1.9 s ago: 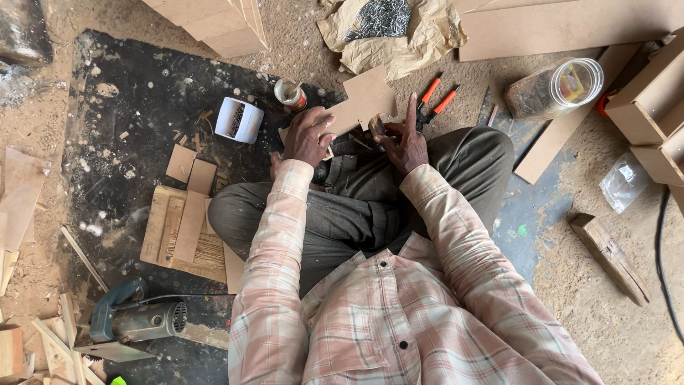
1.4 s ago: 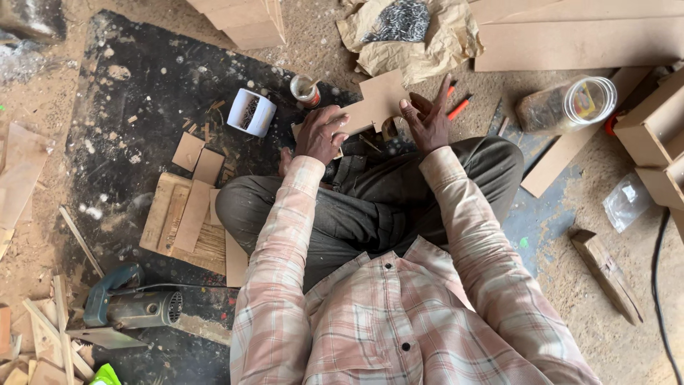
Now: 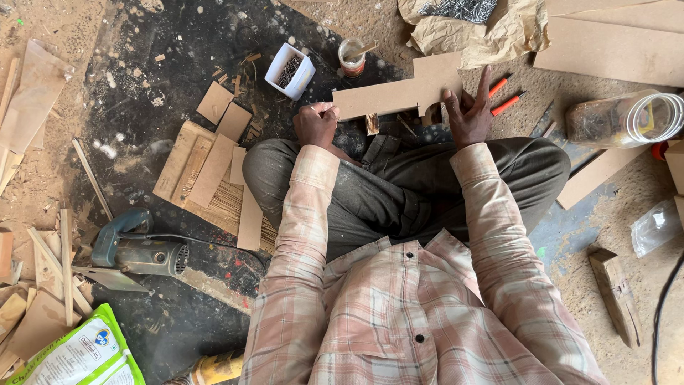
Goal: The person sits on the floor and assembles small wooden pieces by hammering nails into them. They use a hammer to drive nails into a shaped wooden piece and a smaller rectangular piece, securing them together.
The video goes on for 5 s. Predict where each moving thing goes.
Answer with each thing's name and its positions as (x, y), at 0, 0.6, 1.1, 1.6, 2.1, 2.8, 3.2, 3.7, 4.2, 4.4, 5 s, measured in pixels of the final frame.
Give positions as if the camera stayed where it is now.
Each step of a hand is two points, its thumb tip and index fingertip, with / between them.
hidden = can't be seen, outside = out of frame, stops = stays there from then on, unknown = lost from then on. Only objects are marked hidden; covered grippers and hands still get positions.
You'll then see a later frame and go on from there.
stepped flat wooden piece: (404, 93) (409, 106) (410, 108) (411, 116) (408, 117) (406, 110) (407, 117) (394, 109) (386, 104) (385, 105) (379, 103)
left hand: (333, 108)/(330, 104) (351, 135)/(340, 96) (348, 133)/(345, 100) (352, 137)/(349, 107) (348, 139)/(346, 109) (344, 134)/(342, 103) (345, 140)/(344, 110) (339, 130)/(338, 102) (333, 126)/(328, 97) (334, 132)/(329, 98) (319, 114)/(316, 111)
right hand: (442, 88)/(492, 63) (450, 108)/(492, 84) (448, 107)/(492, 84) (447, 114)/(492, 90) (451, 116)/(491, 93) (448, 110)/(494, 87) (447, 118)/(496, 95) (390, 135)/(402, 73) (398, 120)/(389, 62) (388, 127)/(392, 58) (384, 125)/(383, 57)

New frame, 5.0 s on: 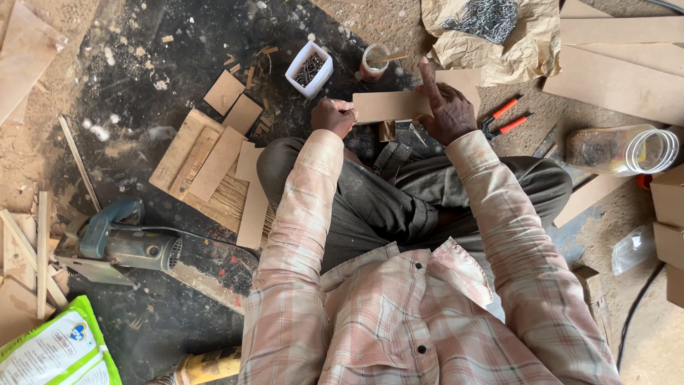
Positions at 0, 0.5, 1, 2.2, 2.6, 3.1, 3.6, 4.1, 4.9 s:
stepped flat wooden piece: (414, 103) (410, 100) (411, 100) (422, 100) (422, 103) (423, 106) (427, 112) (431, 103) (433, 97)
left hand: (356, 108)/(353, 106) (351, 108)/(347, 103) (352, 109)/(351, 104) (367, 121)/(355, 105) (367, 126)/(359, 109) (367, 126)/(360, 113) (378, 133)/(362, 108) (376, 122)/(375, 89) (377, 84)/(362, 61)
right hand: (415, 123)/(426, 62) (411, 122)/(423, 58) (410, 122)/(424, 60) (421, 118)/(438, 58) (424, 121)/(438, 62) (424, 126)/(438, 68) (426, 132)/(442, 75) (429, 123)/(444, 66) (430, 119)/(449, 59)

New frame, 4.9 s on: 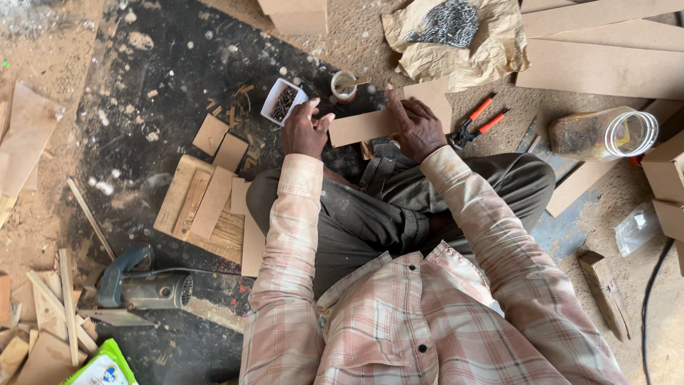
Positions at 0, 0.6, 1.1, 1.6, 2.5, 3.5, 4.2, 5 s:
stepped flat wooden piece: (386, 121) (389, 102) (399, 70) (445, 24) (450, 21) (406, 148) (404, 165) (407, 165)
small glue jar with red label: (343, 87) (337, 69) (338, 78) stops
small metal nail: hidden hidden hidden hidden outside (354, 172) (355, 185) (362, 186)
left hand: (333, 117)/(316, 98) (350, 64)/(342, 40) (367, 14)/(359, 14) outside outside (355, 175)/(356, 169) (361, 190)/(357, 184) (368, 190)/(364, 185)
right hand: (389, 140)/(391, 87) (394, 119)/(397, 66) (403, 86)/(411, 28) (424, 58)/(428, 17) (431, 49)/(438, 2) (412, 163)/(418, 117) (405, 179)/(415, 139) (407, 179)/(417, 140)

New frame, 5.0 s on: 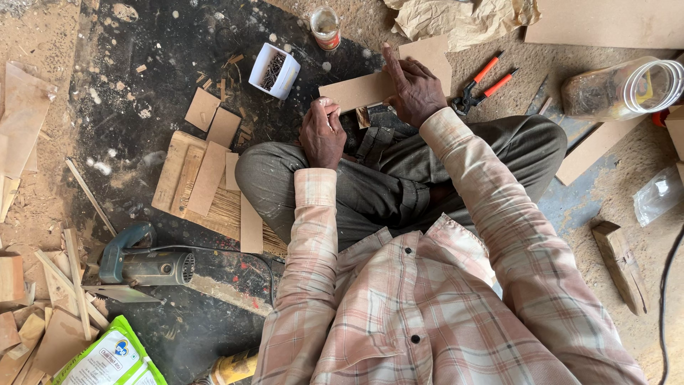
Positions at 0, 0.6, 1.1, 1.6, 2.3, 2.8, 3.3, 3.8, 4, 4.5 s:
stepped flat wooden piece: (383, 84) (392, 89) (412, 69) stops
hammer with worn handle: hidden hidden hidden hidden hidden hidden (576, 184) (462, 154) (444, 149) (394, 104)
small metal nail: (328, 105) hidden hidden hidden hidden hidden hidden hidden hidden (338, 91)
left hand: (336, 111)/(330, 102) (342, 115)/(343, 110) (344, 113)/(344, 106) (353, 104)/(350, 96) (365, 113)/(360, 105) (351, 109)/(343, 97) (352, 107)/(341, 100) (350, 114)/(338, 102) (344, 105)/(328, 90) (349, 100)/(336, 91)
right hand: (384, 103)/(390, 44) (391, 112)/(404, 50) (480, 103)/(518, 56) (625, 232)/outside (532, 181)/(541, 168) (540, 229)/(582, 220) (548, 195)/(554, 192) (453, 187)/(471, 163) (444, 183)/(460, 143) (403, 136)/(414, 91)

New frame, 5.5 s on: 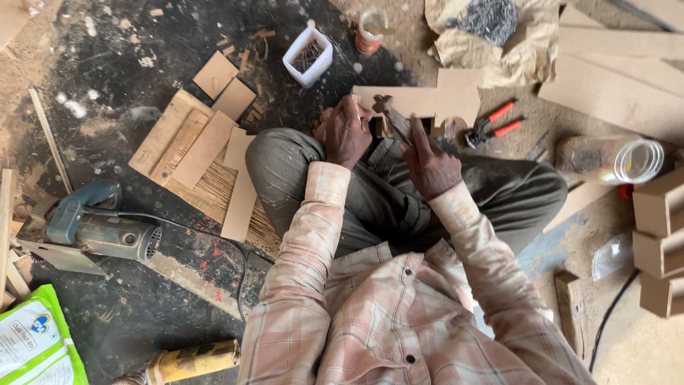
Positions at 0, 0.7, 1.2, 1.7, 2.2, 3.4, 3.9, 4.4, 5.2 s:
hammer with worn handle: (398, 122) (390, 122) (394, 124) (404, 127) (414, 100) (406, 93) (406, 90) (405, 85) (393, 120)
left hand: (367, 116)/(359, 103) (363, 113)/(354, 100) (366, 114)/(355, 101) (370, 117)/(358, 102) (366, 125)/(359, 99) (358, 120)/(363, 82) (356, 115)/(360, 80) stops
right hand: (403, 147)/(416, 113) (399, 147)/(411, 114) (404, 149)/(415, 117) (407, 152)/(422, 122) (402, 117)/(447, 88) (395, 109)/(433, 82) (402, 122)/(433, 63) (400, 117)/(425, 65) (393, 140)/(405, 105)

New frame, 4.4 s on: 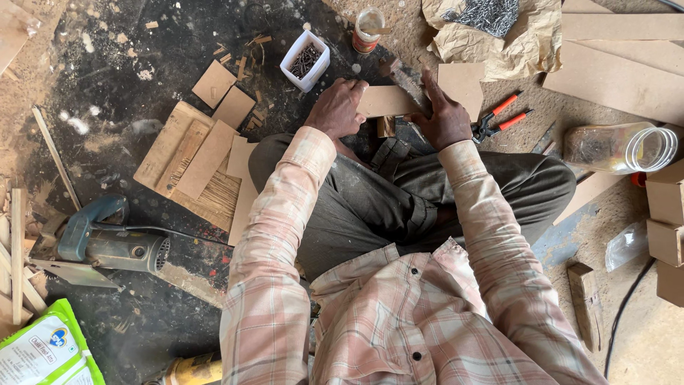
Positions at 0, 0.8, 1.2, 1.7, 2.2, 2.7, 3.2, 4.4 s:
stepped flat wooden piece: (420, 98) (425, 98) (424, 99) (425, 102) (426, 102) (427, 105) (423, 103) (448, 97)
hammer with worn handle: (408, 88) (399, 125) (390, 126) (395, 127) (389, 127) (391, 129) (474, 110) (524, 89)
left hand: (360, 118)/(362, 82) (359, 116)/(361, 82) (359, 118)/(360, 86) (359, 118)/(361, 85) (360, 120)/(362, 88) (361, 124)/(364, 89) (361, 122)/(364, 88) (436, 114)/(440, 76)
right hand: (405, 120)/(428, 67) (400, 146)/(410, 110) (398, 149)/(404, 114) (399, 150)/(409, 116) (402, 151)/(408, 118) (403, 155)/(406, 122) (461, 132)/(503, 103) (501, 104)/(534, 84)

